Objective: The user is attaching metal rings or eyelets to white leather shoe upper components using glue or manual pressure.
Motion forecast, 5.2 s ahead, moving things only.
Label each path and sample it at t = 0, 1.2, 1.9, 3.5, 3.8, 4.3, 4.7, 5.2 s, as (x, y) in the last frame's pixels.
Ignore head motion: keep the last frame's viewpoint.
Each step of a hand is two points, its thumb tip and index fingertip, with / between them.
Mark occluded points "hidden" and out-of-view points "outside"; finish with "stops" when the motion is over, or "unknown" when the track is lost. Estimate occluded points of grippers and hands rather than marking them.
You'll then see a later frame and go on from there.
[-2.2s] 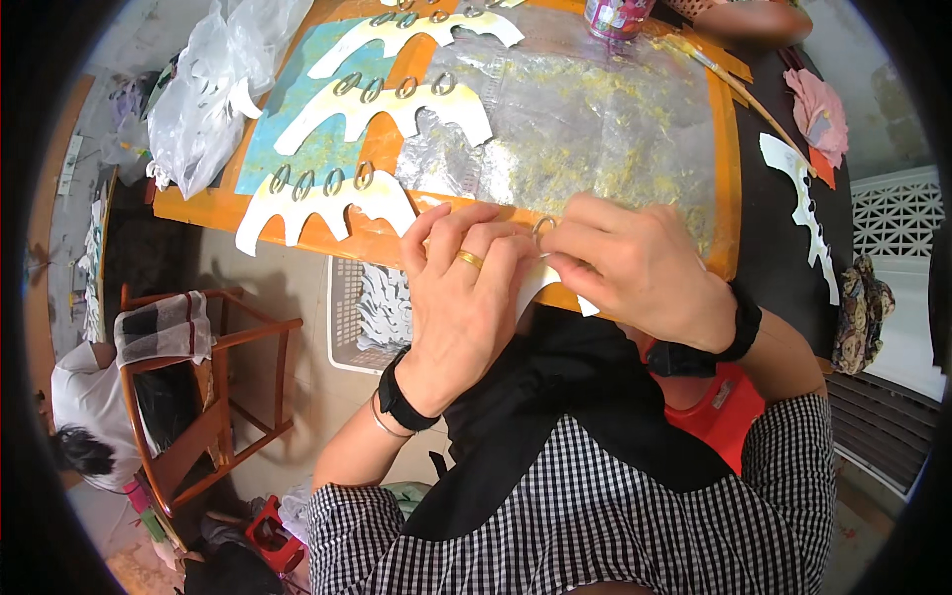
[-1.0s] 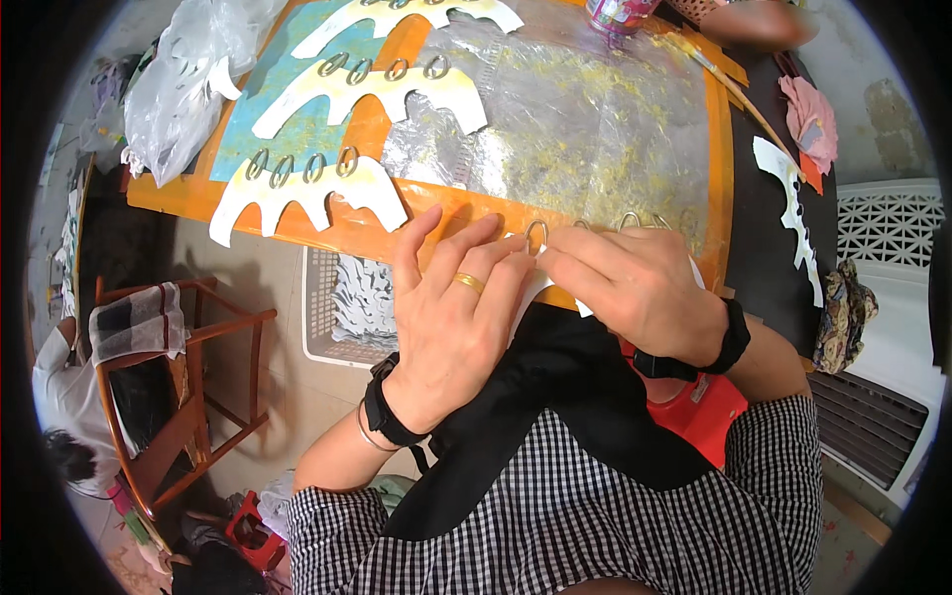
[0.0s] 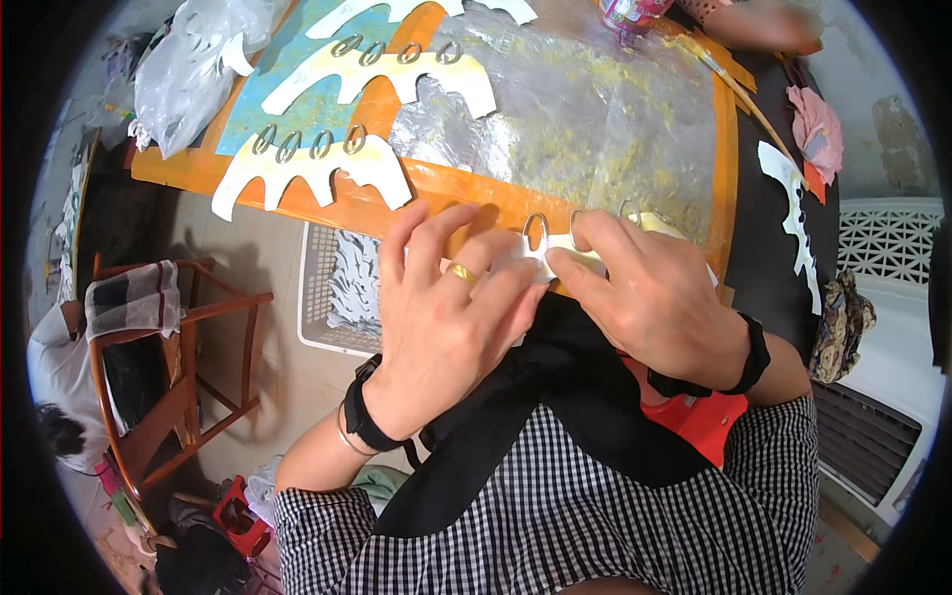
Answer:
white leather shoe piece with metal rings: (573, 250) (607, 242) (608, 263) (610, 241) (600, 231) (596, 244) (596, 246) (592, 255)
left hand: (514, 291)/(522, 264) (570, 226)/(550, 203) (505, 208)/(538, 174) (597, 302)/(560, 215) (582, 299)/(546, 210) (578, 300)/(563, 202) (578, 298)/(582, 193) (585, 289)/(544, 198)
right hand: (587, 286)/(591, 270) (594, 211)/(589, 206) (607, 182)/(596, 208) (617, 285)/(616, 275) (607, 287)/(612, 277) (606, 277)/(610, 257) (605, 276)/(606, 255) (598, 275)/(608, 252)

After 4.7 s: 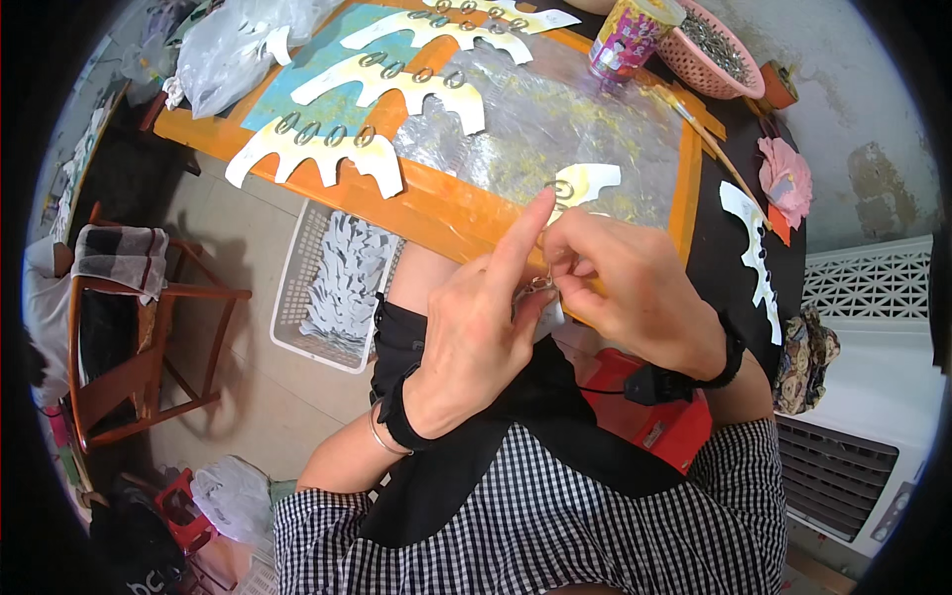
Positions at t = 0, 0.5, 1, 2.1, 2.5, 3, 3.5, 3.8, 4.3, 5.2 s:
white leather shoe piece with metal rings: (556, 245) (553, 254) (545, 253) (542, 251) (537, 257) (538, 232) (531, 205) (538, 221) (520, 207) (541, 239)
left hand: (538, 300)/(546, 193) (545, 289)/(517, 204) (543, 285)/(515, 213) (543, 288)/(519, 264) (528, 284)/(512, 249) (518, 275)/(483, 221) (509, 250)/(470, 195) (503, 254)/(478, 208) (494, 241)/(460, 206) (512, 273)/(511, 233)
right hand: (563, 274)/(563, 251) (557, 271)/(565, 246) (553, 270)/(559, 244) (551, 260)/(548, 227) (544, 270)/(547, 238) (548, 244)/(572, 211) (524, 264)/(565, 233) (532, 276)/(565, 269) (525, 275)/(540, 240) (539, 302)/(548, 283)

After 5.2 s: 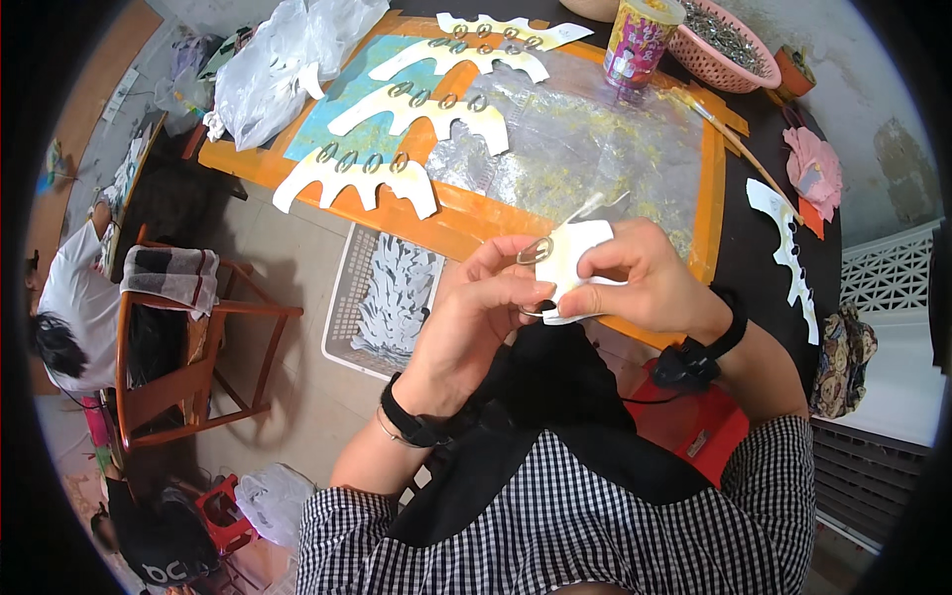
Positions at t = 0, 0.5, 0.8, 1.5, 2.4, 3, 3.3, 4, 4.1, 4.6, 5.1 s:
white leather shoe piece with metal rings: (564, 250) (561, 244) (560, 245) (549, 242) (551, 235) (571, 233) (572, 235) (573, 237) (571, 239) stops
left hand: (538, 284)/(538, 247) (533, 277)/(548, 256) (501, 244)/(533, 243) (536, 263)/(501, 223) (535, 268)/(529, 244) (572, 308)/(563, 269) (570, 310)/(561, 262) (567, 312)/(537, 227) (567, 313)/(537, 228) (564, 315)/(543, 230) (569, 311)/(536, 227)
right hand: (563, 309)/(572, 292) (557, 309)/(585, 300) (563, 310)/(586, 299) (558, 312)/(580, 301) (590, 253)/(586, 264) (584, 278)/(564, 258) (589, 281)/(573, 264) (598, 285)/(601, 273) (595, 283)/(599, 271) (600, 284)/(605, 275) (598, 278)/(608, 264)

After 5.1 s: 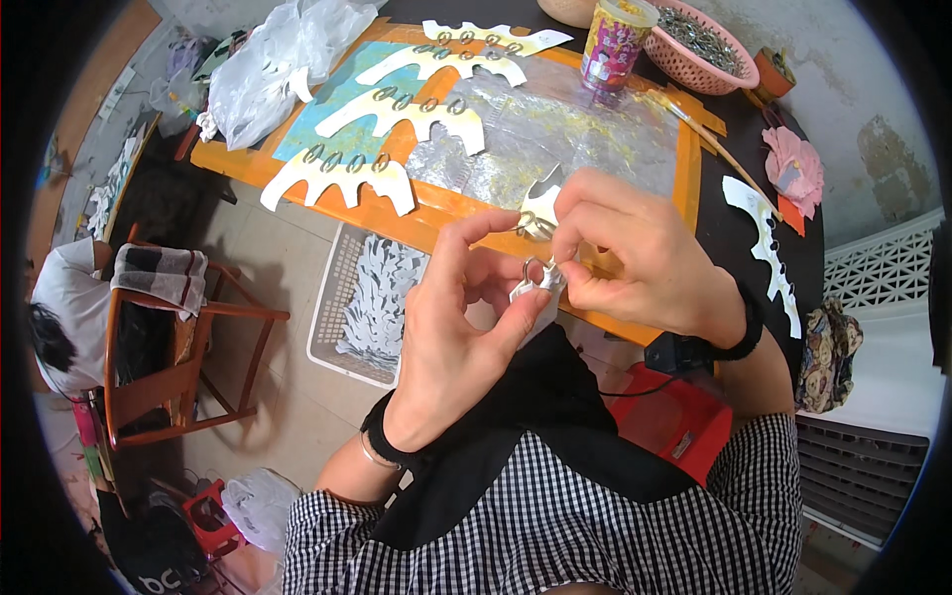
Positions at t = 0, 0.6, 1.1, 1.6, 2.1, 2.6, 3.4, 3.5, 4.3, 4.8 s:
white leather shoe piece with metal rings: (543, 235) (541, 243) (536, 233) (535, 283) stops
left hand: (540, 301)/(507, 218) (525, 301)/(522, 226) (519, 297)/(513, 214) (509, 267)/(511, 258) (525, 257)/(517, 243) (520, 252)/(515, 241) (502, 218)/(522, 244) (505, 228)/(519, 235) (512, 249)/(523, 262) (504, 220)/(527, 253)
right hand: (568, 267)/(577, 253) (558, 266)/(560, 245) (562, 268)/(557, 256) (559, 277)/(569, 268) (556, 264)/(558, 262) (547, 260)/(546, 268) (538, 264)/(559, 256) (537, 259)/(558, 252) (540, 260)/(558, 258) (532, 261)/(549, 261)

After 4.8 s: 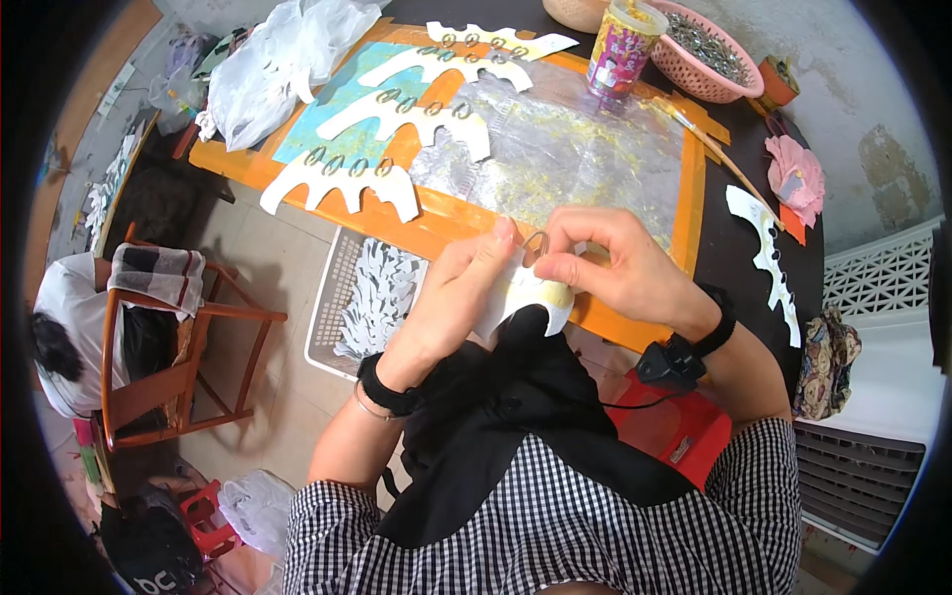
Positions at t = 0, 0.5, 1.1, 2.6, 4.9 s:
white leather shoe piece with metal rings: (547, 293) (547, 281) (541, 305) (501, 225) (572, 252)
left hand: (511, 230)/(532, 262) (509, 242)/(531, 262) (461, 216)/(505, 259) (509, 243)/(491, 214) (546, 248)/(565, 197)
right hand: (538, 271)/(555, 270) (549, 250)/(547, 254) (565, 289)/(537, 231) (551, 229)/(524, 213) (576, 239)/(576, 232)

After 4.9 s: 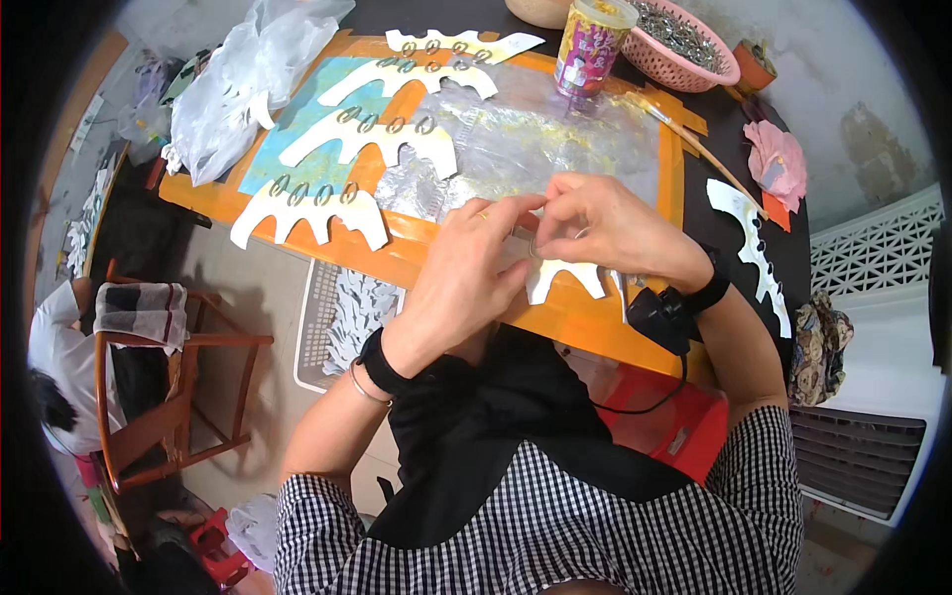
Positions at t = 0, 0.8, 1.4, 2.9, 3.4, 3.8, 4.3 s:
left hand: (523, 264)/(539, 210) (527, 267)/(531, 251) (526, 262)/(531, 251) (536, 274)/(531, 255) (523, 275)/(531, 264) (523, 288)/(535, 269) (522, 294)/(533, 279)
right hand: (553, 251)/(554, 243) (570, 255)/(565, 239) (557, 255)/(555, 246) (561, 262)/(565, 257) (563, 264)/(567, 257) (566, 266)/(567, 258) (569, 271)/(577, 259)

